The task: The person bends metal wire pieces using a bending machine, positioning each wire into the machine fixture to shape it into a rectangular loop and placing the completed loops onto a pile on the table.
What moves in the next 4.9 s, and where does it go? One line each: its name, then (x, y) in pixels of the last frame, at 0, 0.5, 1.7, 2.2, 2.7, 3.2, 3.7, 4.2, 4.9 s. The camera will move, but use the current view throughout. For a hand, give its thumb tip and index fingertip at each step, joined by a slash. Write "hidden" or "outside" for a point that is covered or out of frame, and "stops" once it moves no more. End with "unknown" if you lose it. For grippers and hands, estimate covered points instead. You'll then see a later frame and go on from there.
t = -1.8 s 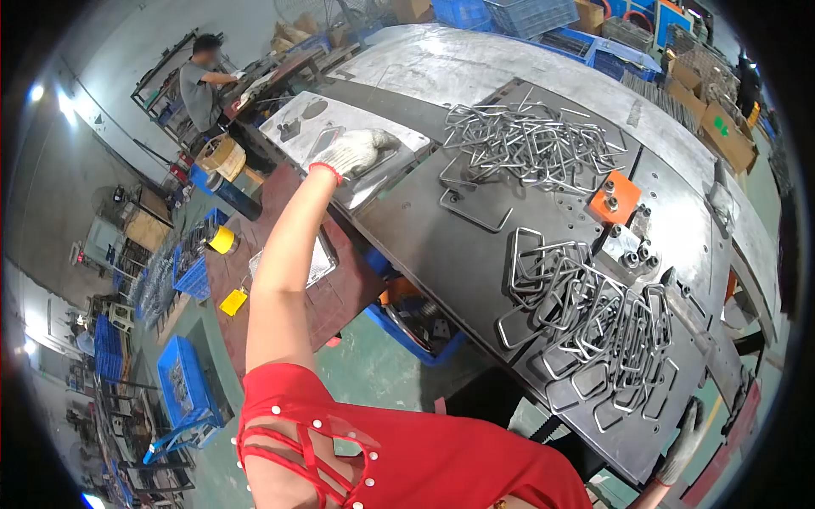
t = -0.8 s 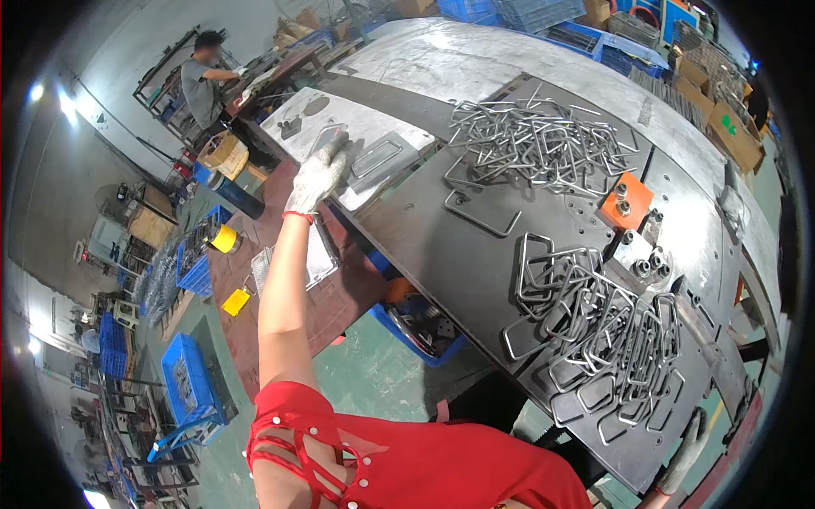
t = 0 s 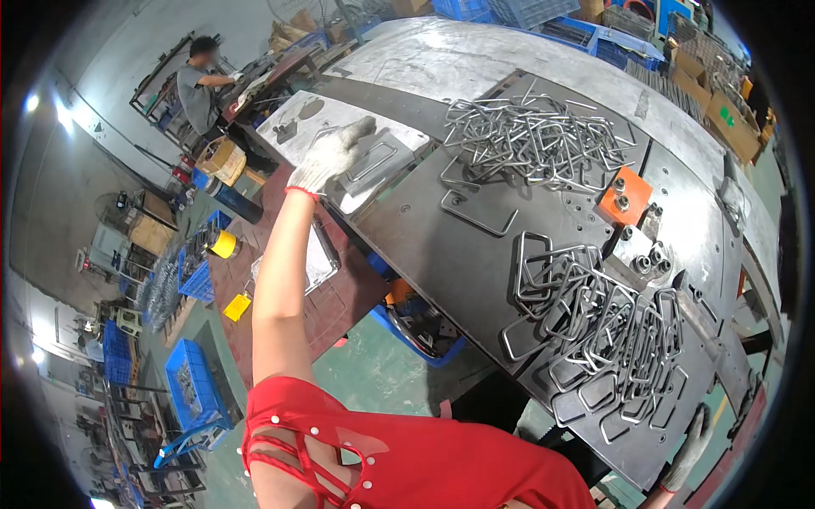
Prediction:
rectangular wire loop: (372, 160) (372, 160) (378, 157) (462, 205) (589, 294) hidden hidden hidden hidden
U-shaped wire piece: (475, 220) (475, 220) (475, 220) (475, 220) (475, 220) (500, 230) (512, 126) hidden hidden
left hand: (361, 151)/(370, 123) (357, 175)/(342, 143) (372, 163)/(369, 141) (401, 138)/(408, 123) (588, 308)/(612, 275) (480, 223)/(494, 211) (514, 158)/(518, 136) (523, 94)/(524, 98) (524, 99)/(526, 103)
right hand: (699, 413)/(702, 406) (700, 412)/(702, 406) (699, 411)/(700, 406) (699, 419)/(700, 415) (694, 426)/(699, 418) (693, 426)/(700, 418) (713, 408)/(722, 397) (621, 180)/(620, 172) (587, 138)/(579, 130)

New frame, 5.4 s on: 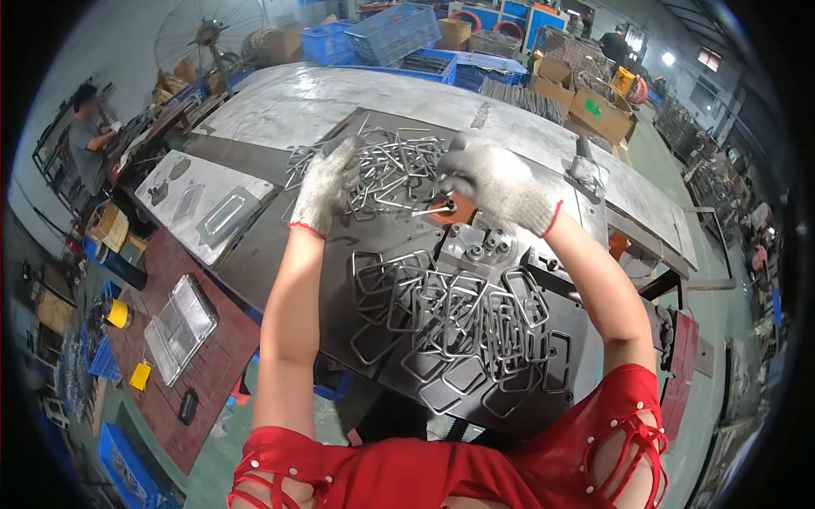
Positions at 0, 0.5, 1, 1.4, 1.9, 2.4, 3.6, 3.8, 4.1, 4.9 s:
bent steel wire piece: (439, 207) (481, 198) (489, 207) (496, 216) stops
U-shaped wire piece: hidden (396, 198) (402, 203) (400, 203) (486, 173) (497, 183) (498, 191) (498, 193) stops
left hand: (351, 141)/(359, 143) (391, 162)/(398, 162) (394, 161)/(402, 166) (392, 158)/(400, 164) (494, 143)/(493, 148) (501, 160)/(505, 166) (496, 173)/(499, 190) (498, 175)/(499, 191) (499, 176)/(499, 191) (492, 173)/(500, 192)
right hand: (445, 184)/(446, 171) (495, 179)/(494, 172) (501, 188)/(498, 181) (521, 212)/(509, 199) (521, 223)/(510, 209) (522, 222)/(509, 209) (517, 218)/(513, 212) stops

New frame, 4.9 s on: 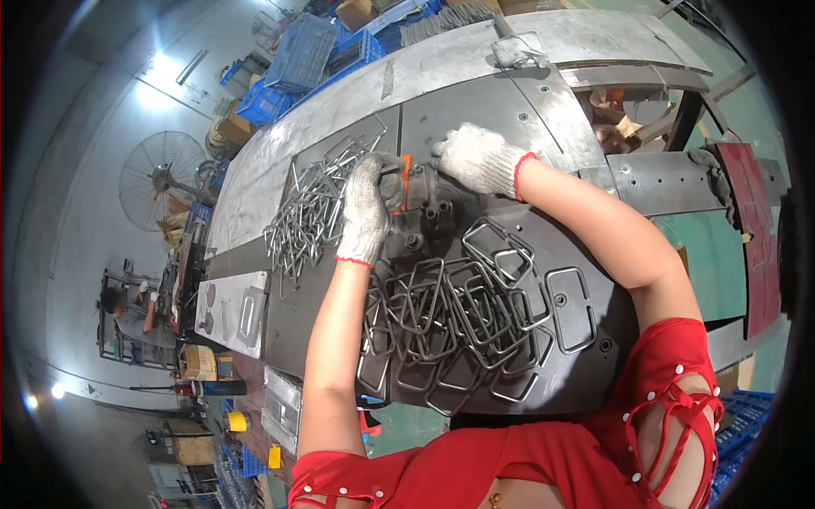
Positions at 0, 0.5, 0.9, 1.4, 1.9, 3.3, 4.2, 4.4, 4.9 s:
bent steel wire piece: (432, 178) (431, 178) (432, 176) (432, 176) (434, 177) (402, 169) (421, 224) (429, 219) (438, 227)
U-shaped wire piece: (396, 176) (397, 175) (396, 174) (334, 205) (330, 239) hidden hidden hidden hidden
left hand: (373, 157)/(395, 166) (372, 154)/(395, 166) (371, 155)/(398, 167) (283, 170)/(296, 162) (289, 214)/(299, 210) (259, 224)/(267, 218) (302, 224)/(299, 219) (286, 207)/(285, 200) (275, 205)/(276, 200)
right hand: (453, 164)/(450, 158) (455, 165)/(446, 158) (454, 166)/(453, 161) (456, 166)/(441, 160) (454, 162)/(433, 157) (382, 166)/(421, 152) (415, 212)/(424, 202) (423, 204)/(427, 195) (431, 214)/(432, 202)

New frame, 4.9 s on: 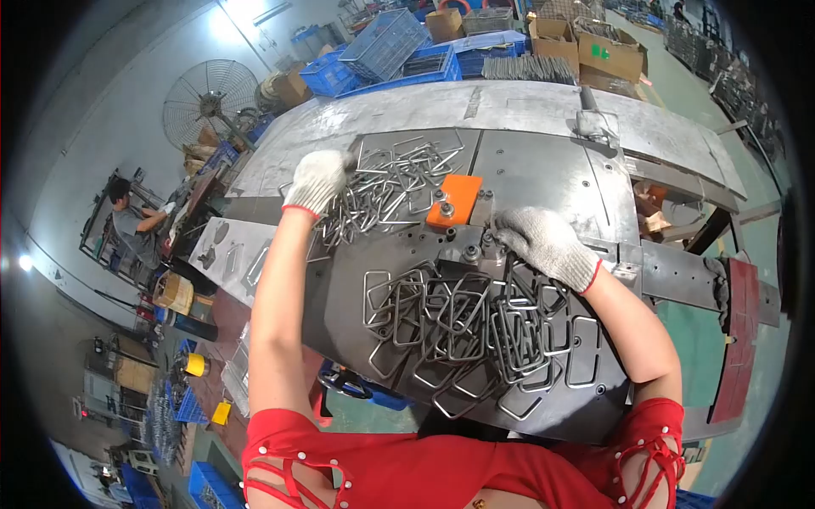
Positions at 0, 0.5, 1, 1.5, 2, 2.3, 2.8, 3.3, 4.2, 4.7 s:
bent steel wire piece: (502, 248) (504, 252) (504, 258) (505, 259) (506, 260) (506, 259) (506, 262) (509, 259) (522, 279) (522, 279)
U-shaped steel wire: hidden hidden hidden hidden hidden hidden hidden hidden (465, 189) (492, 192)
U-shaped wire piece: hidden hidden hidden hidden hidden hidden hidden hidden (391, 223) (401, 205)
left hand: (347, 172)/(348, 167) (393, 185)/(394, 177) (360, 201)/(359, 184) (371, 205)/(372, 198) (363, 188)/(360, 179) (365, 179)/(363, 174) (325, 194)/(339, 182) (362, 168)/(363, 155) (381, 184)/(383, 178) (387, 190)/(403, 196)
right hand: (502, 235)/(502, 225) (503, 234)/(503, 227) (507, 237)/(504, 228) (508, 239)/(502, 228) (512, 240)/(503, 228) (515, 234)/(506, 222) (510, 237)/(505, 227) (511, 217)/(506, 204) (483, 162)/(474, 157) (501, 177)/(494, 166)

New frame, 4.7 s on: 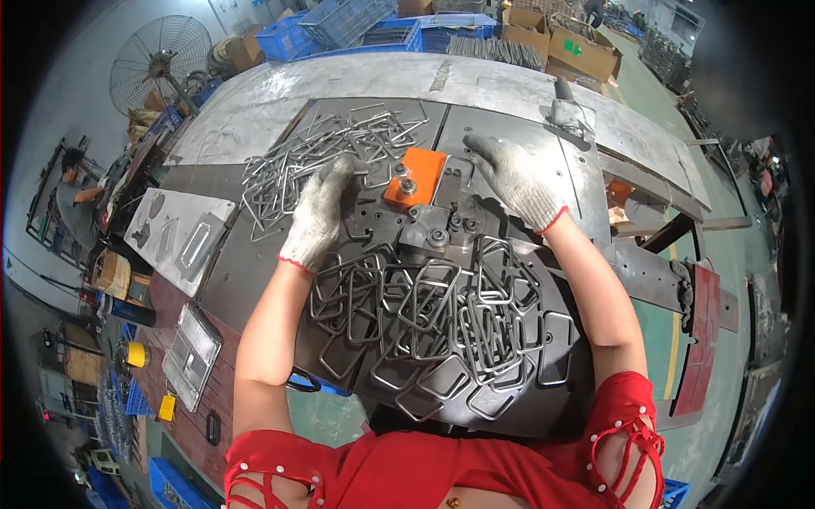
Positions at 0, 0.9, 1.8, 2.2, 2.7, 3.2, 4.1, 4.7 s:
U-shaped wire piece: (360, 178) (413, 142) (439, 181) (448, 161) (445, 163) stops
left hand: (346, 160)/(363, 169) (404, 107)/(416, 123) (448, 118)/(449, 140) (436, 140)/(435, 167) (428, 174)/(437, 147) (434, 164)/(431, 174) (428, 143)/(430, 173) (432, 147)/(437, 165)
right hand: (476, 157)/(469, 144) (488, 187)/(471, 172) (485, 183)/(472, 170) (487, 185)/(473, 171) (486, 184)/(472, 170) (487, 184)/(470, 173) stops

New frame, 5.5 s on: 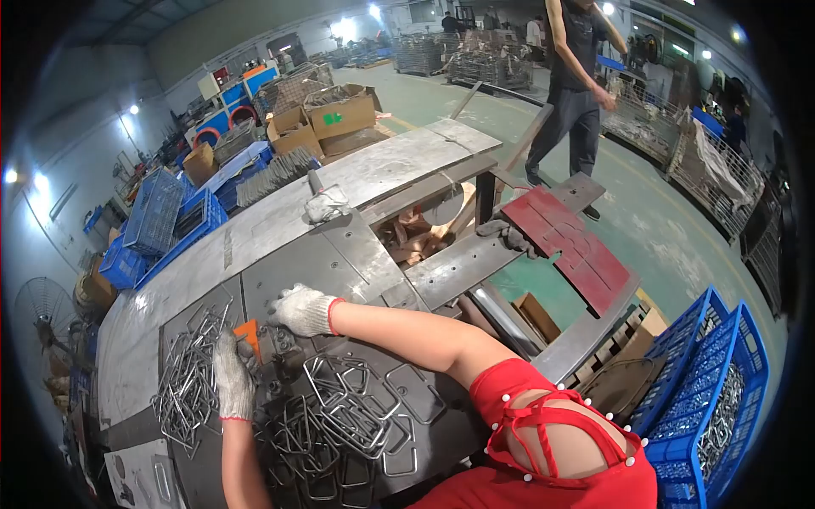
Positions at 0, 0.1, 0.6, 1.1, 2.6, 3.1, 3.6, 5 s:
U-shaped steel wire: (275, 331) (274, 331) (272, 328) (271, 326) (244, 329) (242, 382) (260, 382) (209, 323)
left hand: (222, 329)/(240, 345) (223, 330)/(240, 345) (219, 335)/(236, 353) (154, 372)/(170, 382) (155, 414)/(150, 407) (163, 412)/(155, 406) (174, 403)/(164, 393) (209, 356)/(197, 337)
right hand: (289, 323)/(275, 323) (289, 324)/(274, 324) (287, 329)/(273, 326) (291, 324)/(276, 323) (239, 332)/(259, 321) (236, 387)/(267, 377) (270, 390)/(276, 372) (203, 312)/(209, 310)

